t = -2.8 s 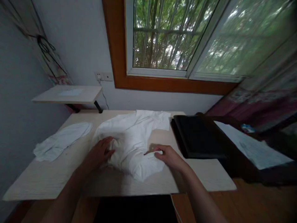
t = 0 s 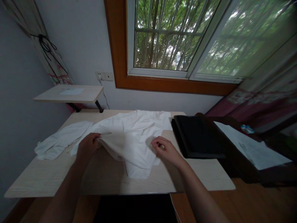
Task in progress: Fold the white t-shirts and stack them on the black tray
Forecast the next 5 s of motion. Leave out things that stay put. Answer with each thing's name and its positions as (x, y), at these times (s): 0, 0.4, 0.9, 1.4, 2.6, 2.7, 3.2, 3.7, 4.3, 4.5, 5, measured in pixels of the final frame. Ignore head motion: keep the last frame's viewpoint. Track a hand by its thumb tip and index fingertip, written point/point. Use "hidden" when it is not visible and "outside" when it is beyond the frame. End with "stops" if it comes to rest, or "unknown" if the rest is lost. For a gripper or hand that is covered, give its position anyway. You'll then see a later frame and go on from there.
white t-shirt: (131, 139) (132, 142) (127, 156) (131, 157) (131, 161) stops
left hand: (96, 140)/(100, 137) (109, 146)/(109, 142) (96, 143)/(96, 143) (120, 142)/(121, 134) (117, 130)/(115, 123) (117, 130)/(115, 122) (117, 127)/(115, 121) (117, 127)/(115, 121) (116, 125)/(115, 120) (113, 125)/(113, 124) (114, 130)/(115, 126)
right hand: (153, 147)/(152, 147) (147, 150)/(145, 148) (150, 145)/(146, 145) (147, 143)/(145, 135) (144, 132)/(146, 125) (147, 132)/(149, 125) (156, 133)/(155, 128) (155, 130)/(155, 125) (157, 130)/(156, 125) (158, 130)/(156, 125) (158, 133)/(158, 128)

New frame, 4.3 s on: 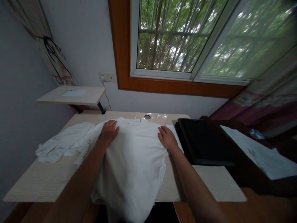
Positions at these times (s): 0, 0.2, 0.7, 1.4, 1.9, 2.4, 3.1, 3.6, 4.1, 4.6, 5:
white t-shirt: (132, 164) (132, 163) (131, 164) (130, 166) (131, 162) (132, 149) (131, 147) (131, 147) (133, 140) (135, 133) (135, 133)
left hand: (118, 127)/(117, 122) (115, 127)/(115, 126) (116, 133)/(117, 129) (105, 156)/(106, 153) (111, 151)/(112, 142) (119, 136)/(119, 130) (117, 132)/(119, 129) (111, 155)/(113, 150) (118, 140)/(120, 136) (120, 132)/(123, 128) (113, 137)/(115, 133)
right hand: (160, 134)/(159, 128) (161, 134)/(159, 128) (162, 136)/(161, 131) (166, 154)/(161, 153) (160, 153)/(157, 146) (160, 136)/(158, 131) (160, 135)/(158, 132) (154, 157)/(150, 152) (156, 140)/(153, 136) (156, 133)/(154, 129) (150, 147)/(149, 142)

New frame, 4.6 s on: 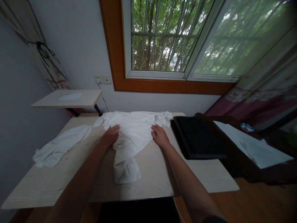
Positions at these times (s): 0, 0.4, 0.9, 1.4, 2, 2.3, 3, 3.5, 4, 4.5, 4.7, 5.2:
white t-shirt: (133, 133) (132, 133) (132, 133) (132, 132) (132, 131) (131, 132) (136, 135) (139, 135) (138, 135) (138, 136) (138, 136) (133, 136)
left hand: (118, 133)/(121, 129) (111, 138)/(113, 134) (116, 145)/(120, 139) (121, 149)/(122, 138) (118, 144)/(117, 138) (116, 142)/(115, 136) (114, 142)/(114, 139) (125, 154)/(125, 139) (125, 154)/(128, 146) (126, 164)/(130, 159) (128, 160)/(130, 160) (106, 142)/(107, 142)
right hand: (153, 132)/(151, 128) (148, 145)/(147, 141) (135, 156)/(134, 144) (133, 147)/(131, 143) (132, 151)/(134, 134) (135, 151)/(132, 136) (166, 142)/(167, 134) (164, 142)/(164, 136) (157, 151)/(154, 144) (158, 147)/(156, 145) (156, 152)/(153, 146) (156, 139)/(153, 140)

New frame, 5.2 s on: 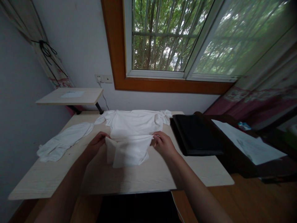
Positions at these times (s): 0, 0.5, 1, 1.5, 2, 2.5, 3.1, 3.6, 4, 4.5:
white t-shirt: (134, 133) (133, 133) (133, 134) (136, 144) (135, 148) (135, 149) (133, 151) (132, 151) (133, 151) (134, 151)
left hand: (107, 138)/(108, 138) (106, 136)/(108, 136) (113, 145)/(110, 138) (108, 165)/(114, 152) (110, 151)/(110, 144) (116, 147)/(113, 137) (100, 153)/(98, 141) (100, 152)/(102, 145) (98, 157)/(99, 144) (94, 165)/(98, 157)
right hand: (155, 136)/(153, 137) (147, 142)/(148, 139) (152, 146)/(154, 139) (168, 160)/(165, 156) (162, 148)/(161, 143) (158, 144)/(158, 142) (167, 146)/(165, 135) (167, 152)/(162, 141) (170, 156)/(167, 143) (177, 153)/(175, 148)

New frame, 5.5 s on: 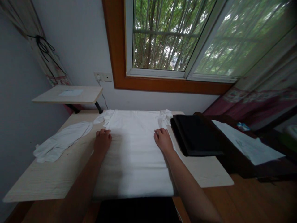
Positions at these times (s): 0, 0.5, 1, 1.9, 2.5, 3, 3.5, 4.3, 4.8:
white t-shirt: (133, 149) (131, 150) (129, 154) (129, 157) (127, 157) (127, 157) (128, 157) (129, 157) (131, 156)
left hand: (110, 135)/(111, 132) (101, 150)/(103, 148) (100, 156)/(101, 151) (106, 141)/(107, 135) (101, 143)/(102, 136) (101, 142)/(102, 136) (121, 142)/(122, 136) (115, 129)/(112, 123) (112, 126)/(108, 121)
right hand: (156, 135)/(155, 132) (156, 147)/(156, 148) (152, 144)/(148, 140) (152, 144)/(150, 137) (170, 136)/(170, 130) (187, 134)/(187, 130) (175, 132)/(176, 128) (141, 132)/(141, 126) (153, 125)/(151, 120)

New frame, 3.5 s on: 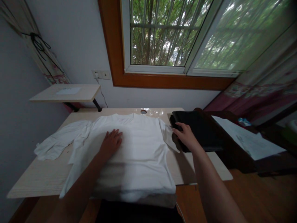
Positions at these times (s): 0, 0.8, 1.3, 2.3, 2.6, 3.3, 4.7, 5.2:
left hand: (120, 140)/(122, 134) (114, 126)/(111, 120) (111, 124)/(107, 119) (110, 122)/(109, 118) (107, 127)/(109, 124) (107, 138)/(109, 131) (115, 126)/(114, 120) (117, 124)/(117, 118)
right hand: (174, 129)/(175, 124) (141, 129)/(140, 123) (152, 122)/(150, 117) (154, 121)/(152, 116) (156, 124)/(154, 118) (160, 137)/(161, 130) (154, 127)/(153, 121) (158, 127)/(156, 121)

